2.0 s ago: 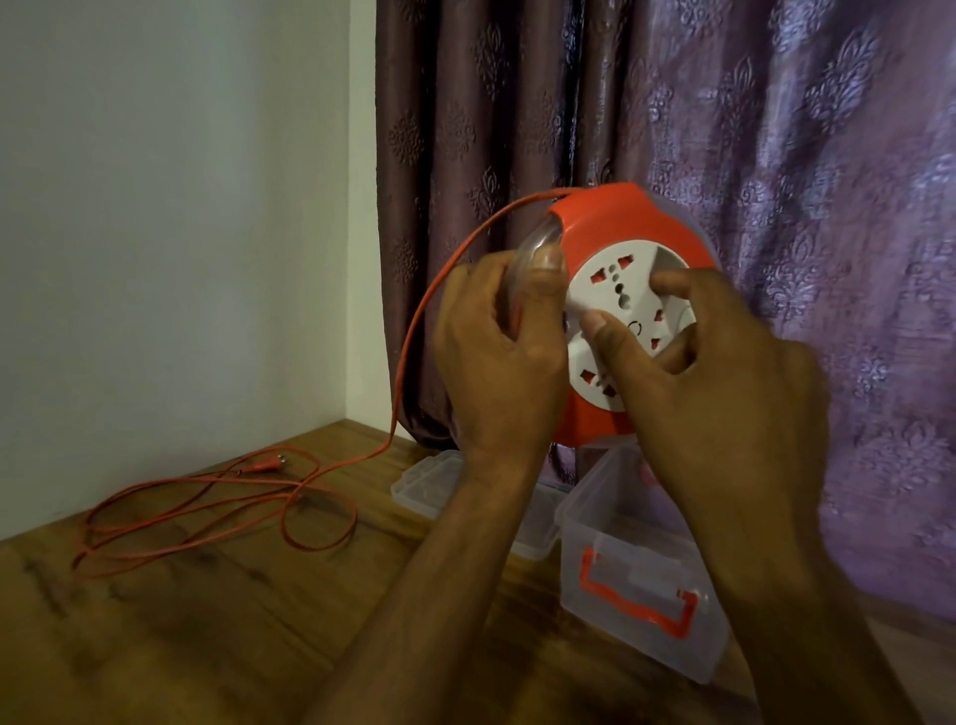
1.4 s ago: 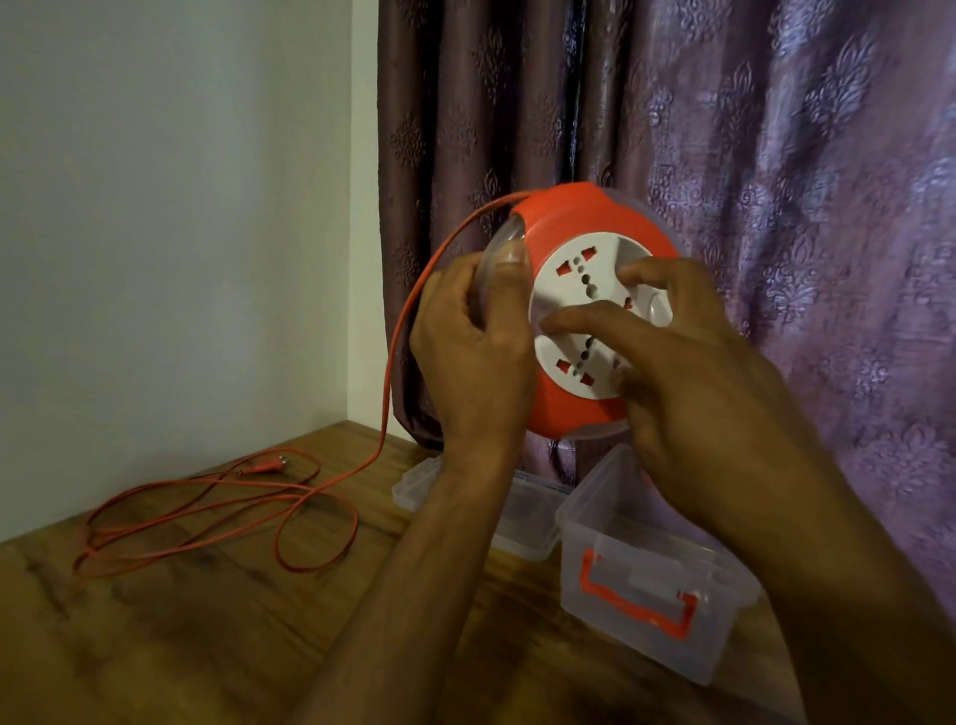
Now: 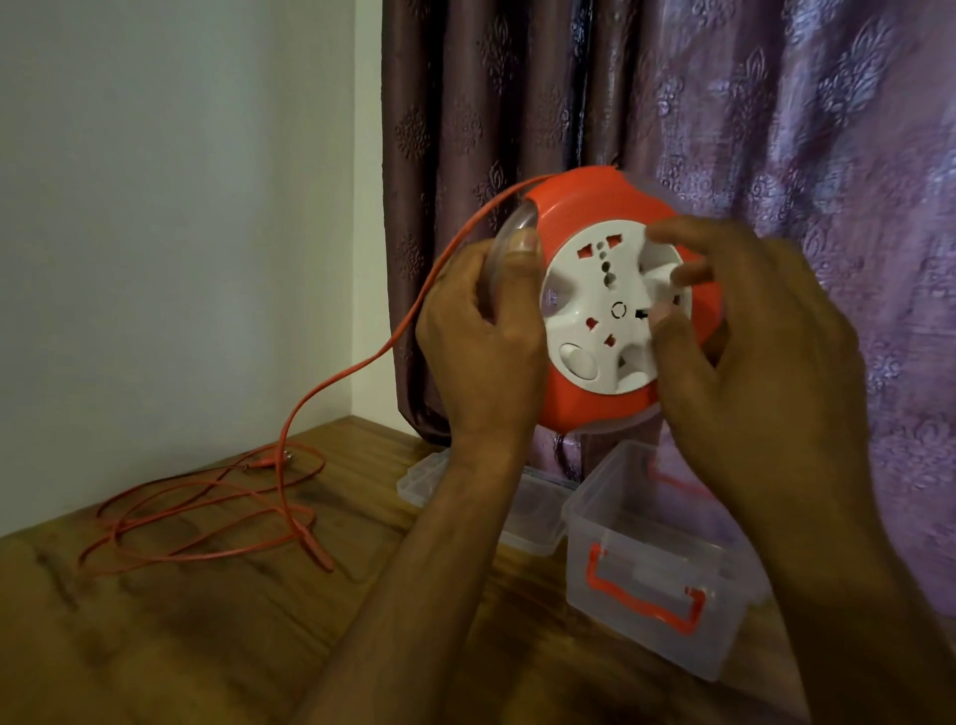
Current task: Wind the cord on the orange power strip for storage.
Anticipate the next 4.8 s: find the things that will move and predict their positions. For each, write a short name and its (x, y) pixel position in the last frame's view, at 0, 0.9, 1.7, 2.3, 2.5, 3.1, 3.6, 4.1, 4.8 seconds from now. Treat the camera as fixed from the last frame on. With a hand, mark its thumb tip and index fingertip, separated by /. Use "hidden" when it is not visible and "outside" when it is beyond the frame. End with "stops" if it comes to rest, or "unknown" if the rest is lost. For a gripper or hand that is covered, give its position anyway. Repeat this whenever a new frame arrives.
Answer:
orange round power strip reel with cord: (609, 302) (621, 311) (602, 310) (602, 304) (616, 306) (610, 304) (607, 312) (611, 318) (629, 325)
left hand: (515, 232)/(539, 268) (541, 234)/(551, 263) (518, 238)/(539, 252) (514, 235)/(537, 260) (529, 234)/(552, 263) (520, 230)/(553, 263) (521, 235)/(554, 264) (525, 241)/(553, 272) (551, 247)/(568, 276)
right hand: (661, 307)/(654, 232) (578, 330)/(647, 243) (615, 387)/(561, 298) (582, 354)/(586, 255) (607, 303)/(650, 240) (638, 329)/(631, 250) (614, 384)/(568, 293) (594, 364)/(583, 272) (616, 308)/(661, 279)

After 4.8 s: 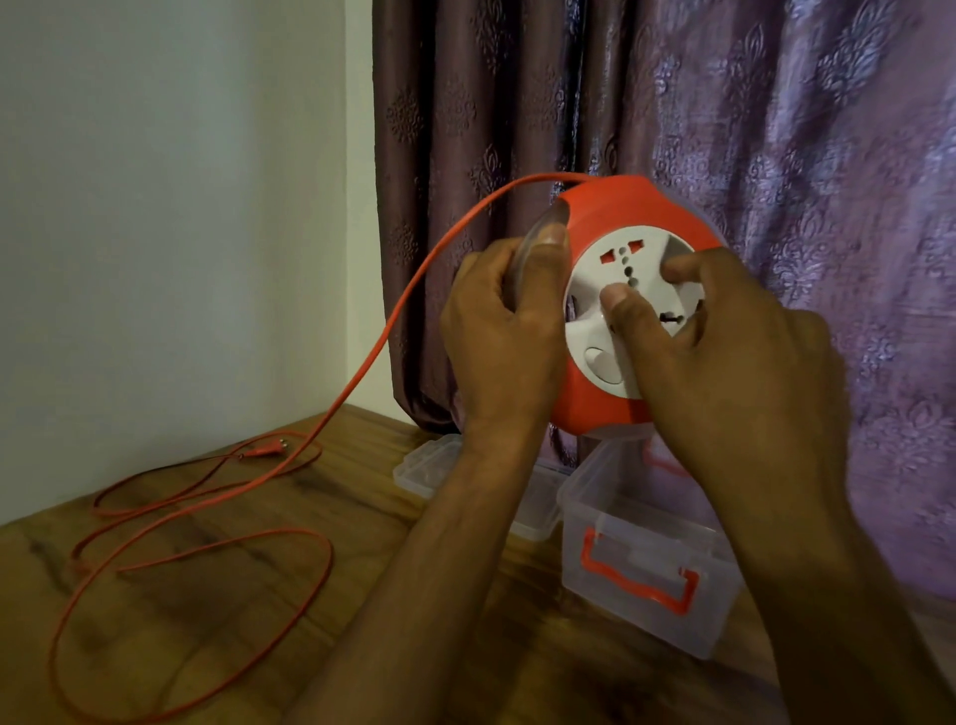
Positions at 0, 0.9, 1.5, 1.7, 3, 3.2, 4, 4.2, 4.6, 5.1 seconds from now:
orange round power strip reel with cord: (624, 306) (612, 308) (625, 312) (627, 312) (614, 314) (616, 315) (614, 313) (610, 315) (606, 313) (614, 311)
left hand: (544, 226)/(562, 258) (532, 223)/(551, 248) (543, 232)/(557, 288) (543, 230)/(563, 287) (537, 228)/(549, 277) (538, 228)/(552, 271) (539, 226)/(556, 260) (539, 222)/(558, 254) (539, 222)/(557, 246) (541, 220)/(555, 255)
right hand: (610, 287)/(657, 259) (614, 368)/(570, 278) (602, 300)/(647, 249) (604, 300)/(653, 257) (604, 361)/(577, 263) (584, 335)/(612, 242) (648, 347)/(594, 268) (620, 404)/(550, 313) (611, 360)/(564, 283) (605, 304)/(600, 242)

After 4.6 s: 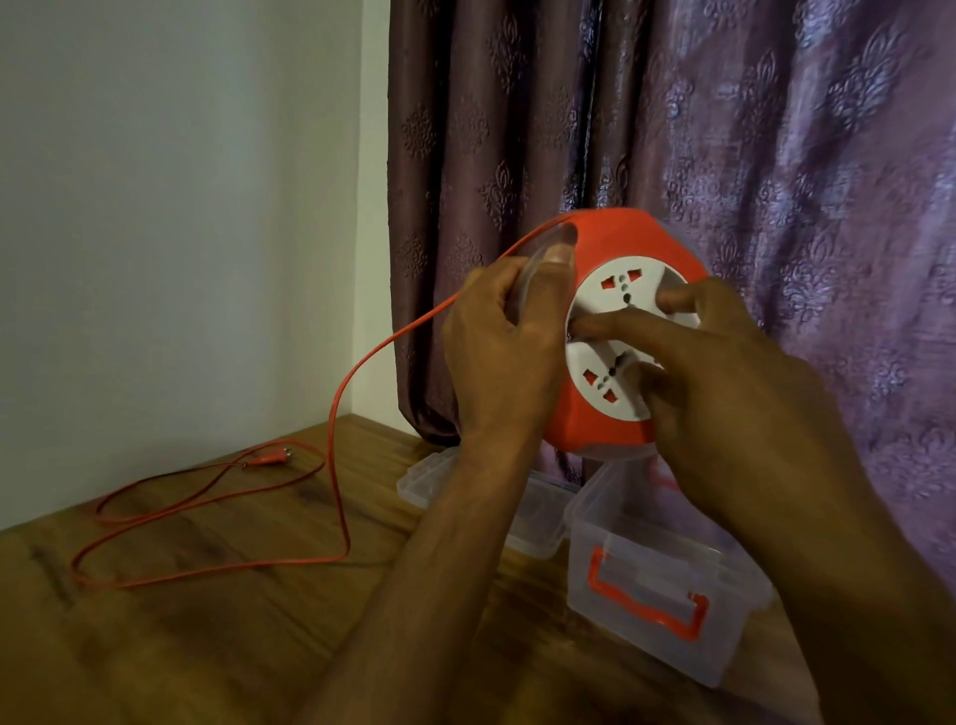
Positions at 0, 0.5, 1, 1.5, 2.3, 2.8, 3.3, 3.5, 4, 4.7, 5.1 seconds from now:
orange round power strip reel with cord: (621, 333) (629, 332) (634, 323) (631, 332) (637, 345) (647, 353) (644, 355) (623, 350) (617, 349) (632, 347) (611, 326)
left hand: (557, 242)/(573, 266) (559, 240)/(570, 275) (564, 235)/(577, 261) (562, 242)/(575, 274) (568, 259)/(580, 309) (588, 254)/(592, 294) (595, 253)/(592, 286) (569, 256)/(581, 296) (557, 257)/(572, 297) (572, 250)/(573, 308) (532, 232)/(534, 296)
right hand: (625, 381)/(580, 303) (622, 325)/(616, 264) (632, 304)/(667, 290) (631, 396)/(592, 299) (586, 361)/(638, 268) (611, 334)/(679, 304) (639, 331)/(692, 312) (627, 397)/(605, 298) (613, 397)/(586, 293) (609, 331)/(652, 282) (630, 326)/(636, 252)

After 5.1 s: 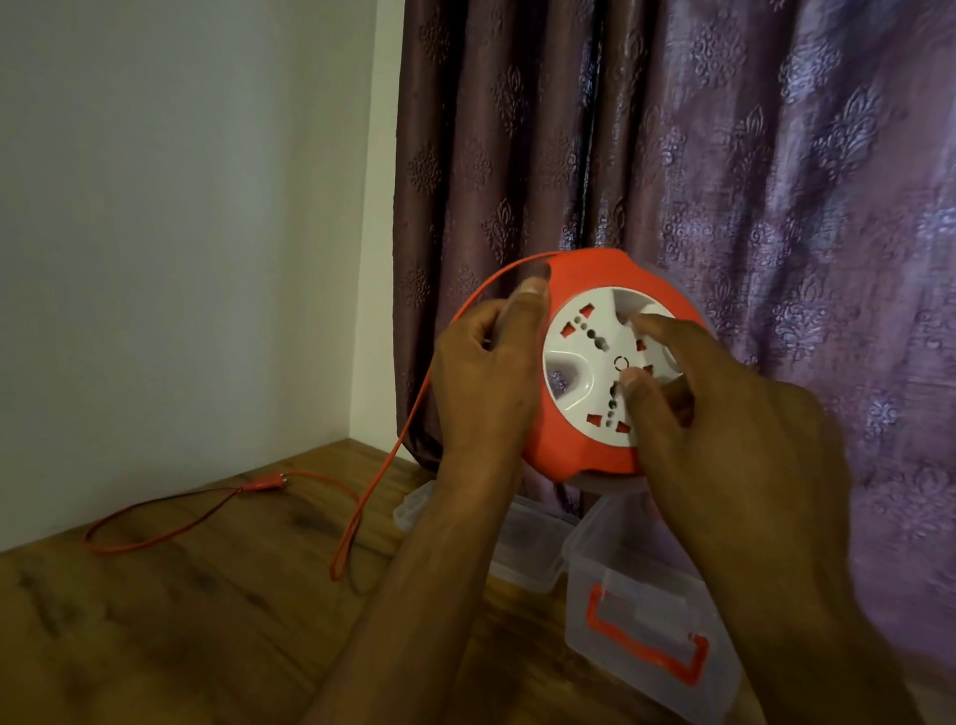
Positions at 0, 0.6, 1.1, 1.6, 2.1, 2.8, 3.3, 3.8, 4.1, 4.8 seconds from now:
orange round power strip reel with cord: (609, 368) (597, 379) (606, 386) (612, 382) (623, 381) (608, 387) (605, 382) (610, 377) (619, 380) (592, 386)
left hand: (534, 277)/(535, 335) (542, 283)/(546, 336) (554, 288)/(557, 339) (551, 289)/(555, 333) (563, 287)/(567, 336) (546, 290)/(564, 322) (538, 287)/(559, 317) (550, 280)/(557, 324) (554, 289)/(564, 326) (536, 287)/(548, 329)
right hand: (627, 371)/(634, 299) (610, 469)/(543, 375) (618, 433)/(563, 351) (583, 416)/(596, 317) (598, 372)/(648, 325) (643, 446)/(565, 362) (615, 435)/(562, 347) (581, 409)/(588, 318) (590, 379)/(632, 318) (629, 435)/(553, 353)

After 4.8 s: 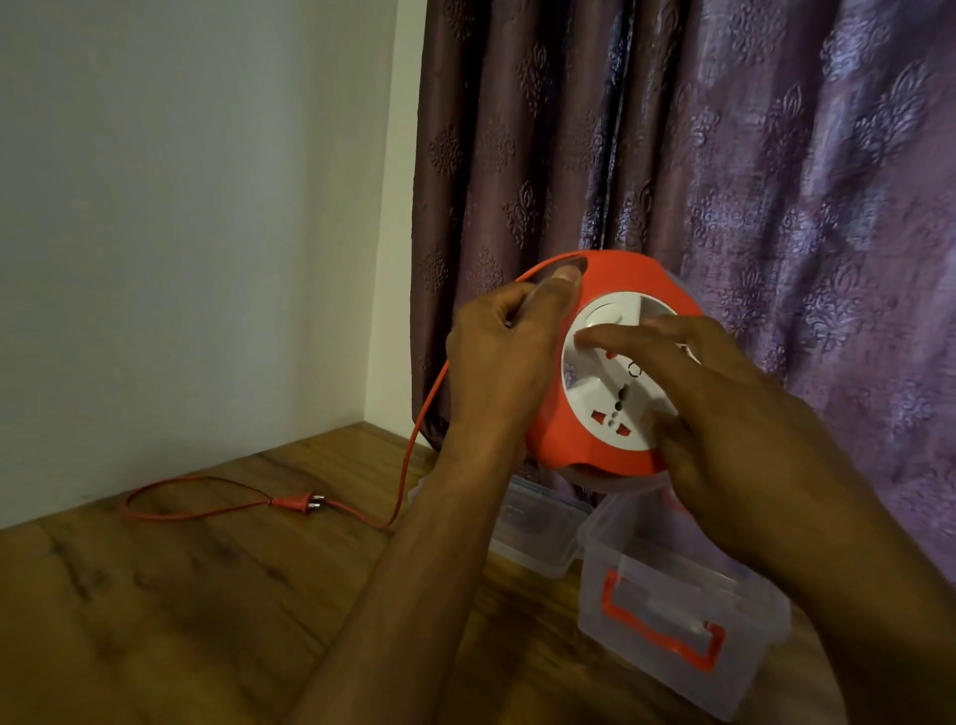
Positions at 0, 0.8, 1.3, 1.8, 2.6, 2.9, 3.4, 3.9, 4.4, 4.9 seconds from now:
orange round power strip reel with cord: (618, 369) (626, 376) (641, 361) (607, 357) (616, 357) (622, 354) (639, 363) (619, 359) (631, 361) (635, 371)
left hand: (564, 268)/(573, 311) (577, 269)/(580, 322) (581, 266)/(592, 304) (549, 257)/(553, 307) (549, 261)/(554, 316) (558, 258)/(567, 308) (579, 267)/(592, 299) (557, 260)/(571, 306) (570, 263)/(578, 312) (585, 268)/(582, 318)
right hand: (656, 419)/(582, 333) (607, 433)/(599, 324) (623, 350)/(670, 300) (635, 446)/(565, 348) (601, 397)/(600, 306) (593, 382)/(628, 295) (623, 353)/(664, 316) (656, 430)/(575, 338) (583, 392)/(629, 294) (634, 355)/(664, 317)

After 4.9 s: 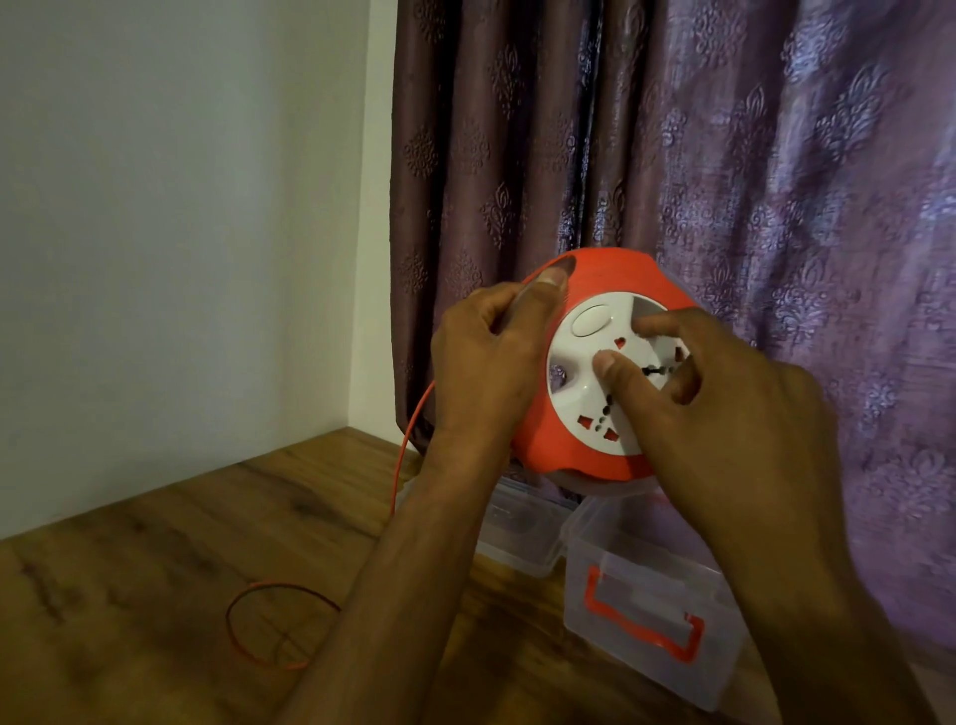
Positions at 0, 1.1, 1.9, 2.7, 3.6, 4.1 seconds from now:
orange round power strip reel with cord: (606, 369) (596, 377) (625, 382) (595, 369) (610, 366) (584, 358)
left hand: (554, 269)/(555, 318) (548, 270)/(553, 328) (577, 280)/(579, 320) (537, 269)/(544, 322) (555, 273)/(563, 293) (521, 260)/(527, 318)
right hand: (602, 354)/(633, 315) (586, 428)/(566, 319) (609, 352)/(655, 350) (607, 415)/(558, 322) (593, 348)/(643, 325) (590, 402)/(563, 317)

